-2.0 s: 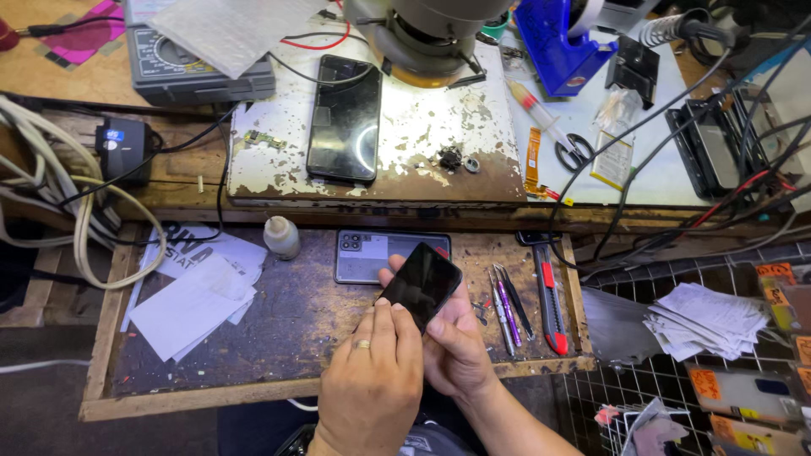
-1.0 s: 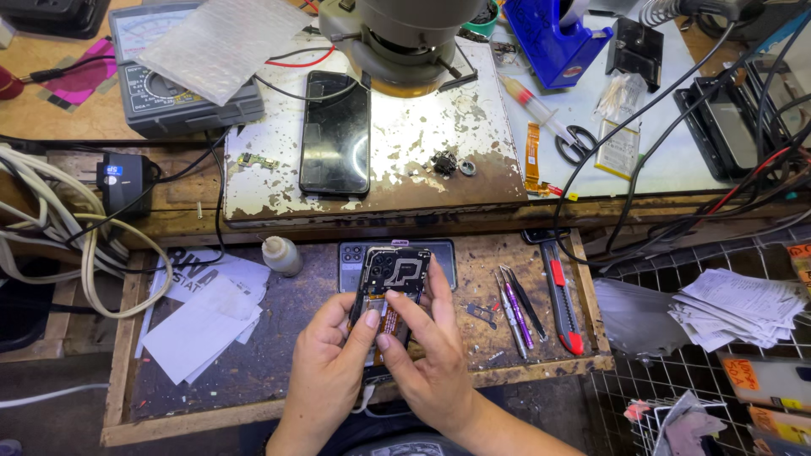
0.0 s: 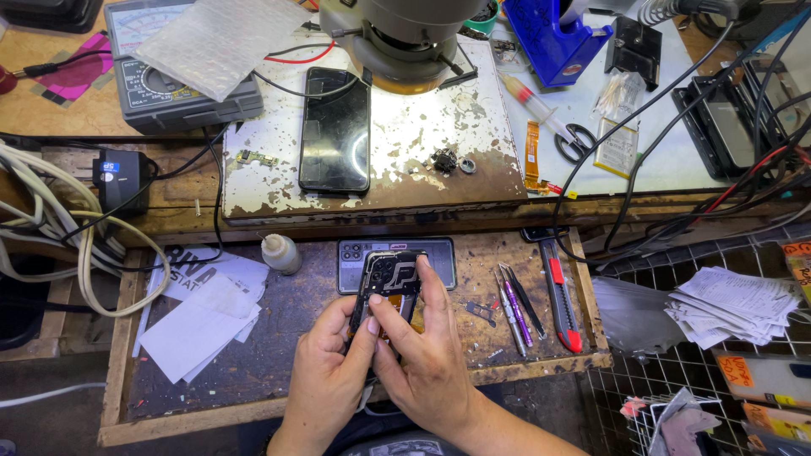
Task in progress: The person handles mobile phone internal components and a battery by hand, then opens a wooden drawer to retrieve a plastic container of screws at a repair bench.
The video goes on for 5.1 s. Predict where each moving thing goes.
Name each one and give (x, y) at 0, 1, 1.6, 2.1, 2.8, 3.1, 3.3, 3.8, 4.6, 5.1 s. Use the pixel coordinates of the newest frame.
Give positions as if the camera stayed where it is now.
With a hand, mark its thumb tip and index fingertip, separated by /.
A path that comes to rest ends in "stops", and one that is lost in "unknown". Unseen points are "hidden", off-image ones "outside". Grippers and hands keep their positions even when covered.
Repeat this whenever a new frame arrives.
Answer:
white charging cable: (365, 398) hidden hidden (378, 403) (377, 406) (378, 407) (378, 408) (379, 411) (380, 411) (374, 415)
right hand: (376, 340)/(377, 296) (386, 340)/(384, 303) (388, 342)/(386, 305) (385, 343)/(388, 302) (388, 342)/(382, 305) (390, 342)/(383, 305) (391, 342)/(382, 304) (390, 344)/(383, 309) stops

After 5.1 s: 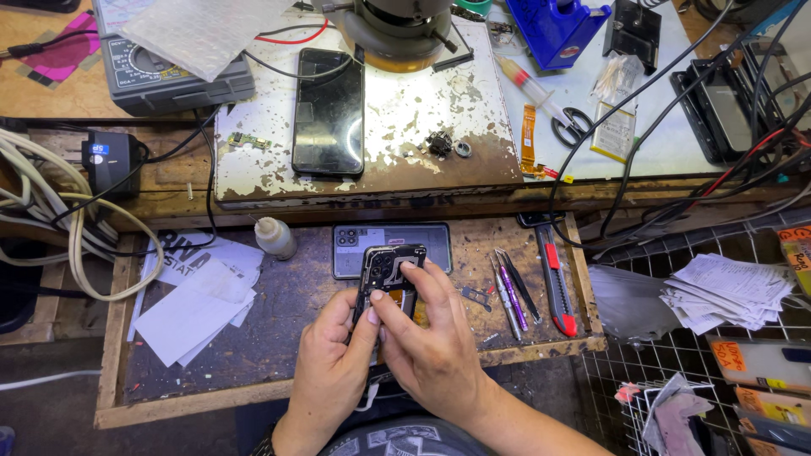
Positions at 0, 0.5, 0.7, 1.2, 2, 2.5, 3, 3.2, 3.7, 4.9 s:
left hand: (375, 310)/(384, 298) (376, 311)/(388, 300) (374, 310)/(388, 297) (378, 309)/(391, 302) (386, 312)/(391, 306) (387, 311)/(392, 302) (387, 313)/(388, 302) (389, 313)/(390, 301) (392, 317)/(389, 304) (380, 312)/(375, 304)
right hand: (389, 330)/(378, 295) (400, 321)/(416, 274) (400, 319)/(420, 271) (397, 302)/(421, 241) (397, 311)/(393, 298) (394, 312)/(394, 299) (394, 315)/(396, 307) (395, 314)/(397, 308) (403, 309)/(400, 307) (412, 302)/(411, 293)

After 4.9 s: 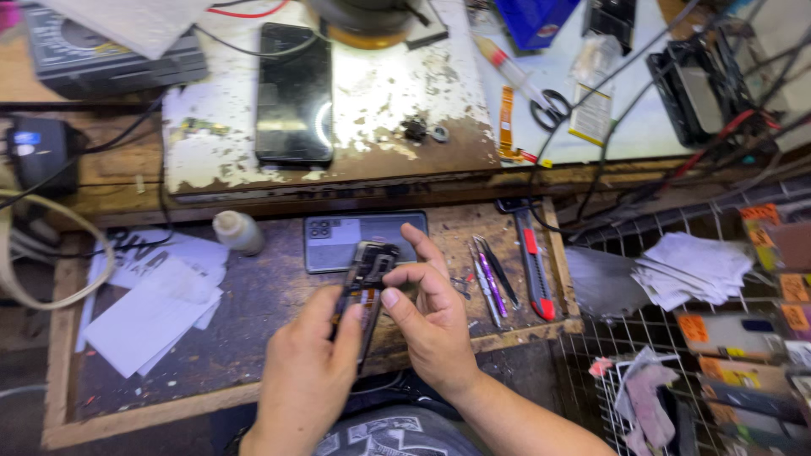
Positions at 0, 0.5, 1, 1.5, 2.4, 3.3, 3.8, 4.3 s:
opened smartphone with exposed battery: (361, 299) (339, 303) (336, 304) (341, 302) (343, 306) (350, 308) stops
small orange flex connector: hidden (387, 303) (400, 308) (412, 312) hidden hidden hidden hidden
left hand: (357, 308)/(351, 300) (334, 305)/(329, 295) (333, 306)/(321, 299) (339, 307)/(329, 300) (340, 307)/(333, 294) (343, 308)/(344, 298) (342, 313)/(342, 295) (344, 311)/(345, 292)
right hand: (390, 296)/(389, 286) (395, 322)/(397, 302) (402, 300)/(402, 297) (421, 294)/(416, 301) (407, 303)/(401, 304) (354, 285)/(356, 241) (350, 287)/(366, 235) (350, 285)/(366, 236)

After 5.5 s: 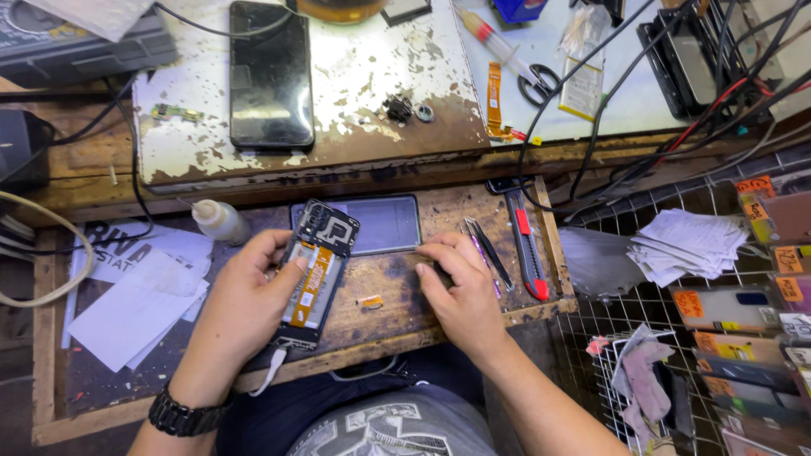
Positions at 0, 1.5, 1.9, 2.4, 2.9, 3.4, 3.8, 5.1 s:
white charging cable: (274, 367) (281, 360) (278, 363) (275, 365) (272, 368) hidden hidden outside
thin orange flex strip: hidden hidden (359, 299) (423, 285) (393, 198) (360, 104) stops
wooden drawer: hidden hidden hidden hidden hidden hidden (364, 358) (342, 427)
left hand: (304, 261)/(306, 246) (288, 260)/(279, 246) (344, 294)/(345, 283) (327, 320)/(340, 300) (356, 391)/(360, 366) (335, 387)/(303, 355) (330, 349)/(276, 286) outside/(187, 415)
right hand: (421, 269)/(422, 251) (395, 291)/(393, 276) (386, 310)/(379, 285) (411, 251)/(402, 245) (392, 75)/(392, 63) (430, 389)/(431, 386) (394, 309)/(399, 278) (409, 427)/(416, 402)

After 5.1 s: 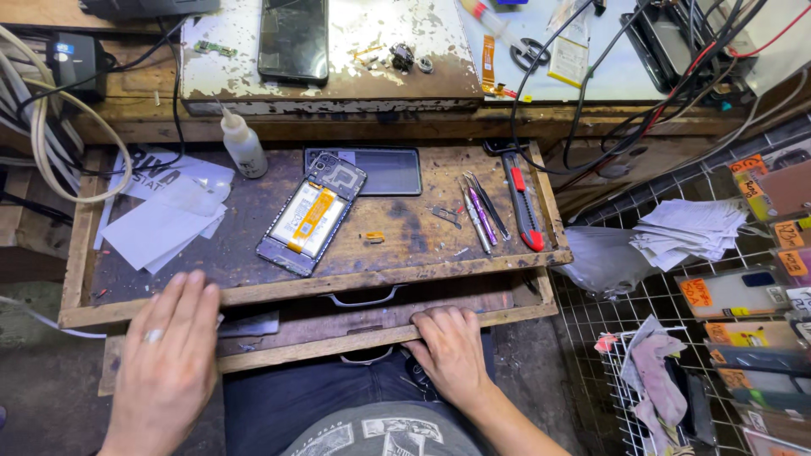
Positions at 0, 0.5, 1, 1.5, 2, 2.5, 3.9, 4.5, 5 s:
white charging cable: (79, 333) (60, 448) (92, 390) (90, 381) (81, 381) (145, 413) stops
wooden drawer: (342, 329) (343, 364) (340, 379) stops
clear plastic screw container: hidden hidden hidden hidden (252, 333) (347, 343) (343, 363) stops
left hand: (198, 333)/(206, 289) outside (126, 382)/(92, 358) (131, 372)/(97, 348) (131, 372)/(97, 348) (261, 405)/(247, 374) (313, 407)/(276, 326) stops
right hand: (407, 347)/(413, 321) (435, 412)/(434, 383) (400, 407)/(403, 381) (256, 306)/(250, 290) (307, 363)/(311, 312) (398, 388)/(406, 310) (396, 392)/(398, 317) (393, 391)/(393, 313) (394, 389)/(395, 310)

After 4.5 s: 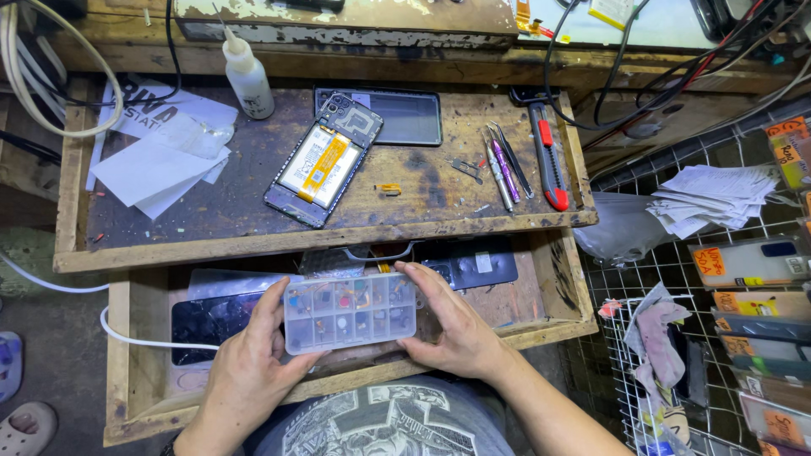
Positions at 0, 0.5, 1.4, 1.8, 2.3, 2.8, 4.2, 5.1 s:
black phone with cracked screen: (221, 326) (221, 326) (221, 326) (221, 326) (221, 326) (221, 326) (213, 317) (88, 311)
left hand: (319, 355)/(281, 272) (319, 353)/(279, 271) (318, 353)/(279, 273) (318, 353)/(280, 274) (318, 350)/(278, 277) (315, 354)/(275, 277) (214, 359)/(174, 288) (130, 383)/(72, 290)
right hand: (403, 344)/(407, 264) (404, 342)/(409, 262) (403, 342)/(404, 268) (403, 343)/(403, 267) (403, 341)/(403, 268) (397, 346)/(390, 280) (357, 285)/(364, 254) (308, 335)/(277, 304)

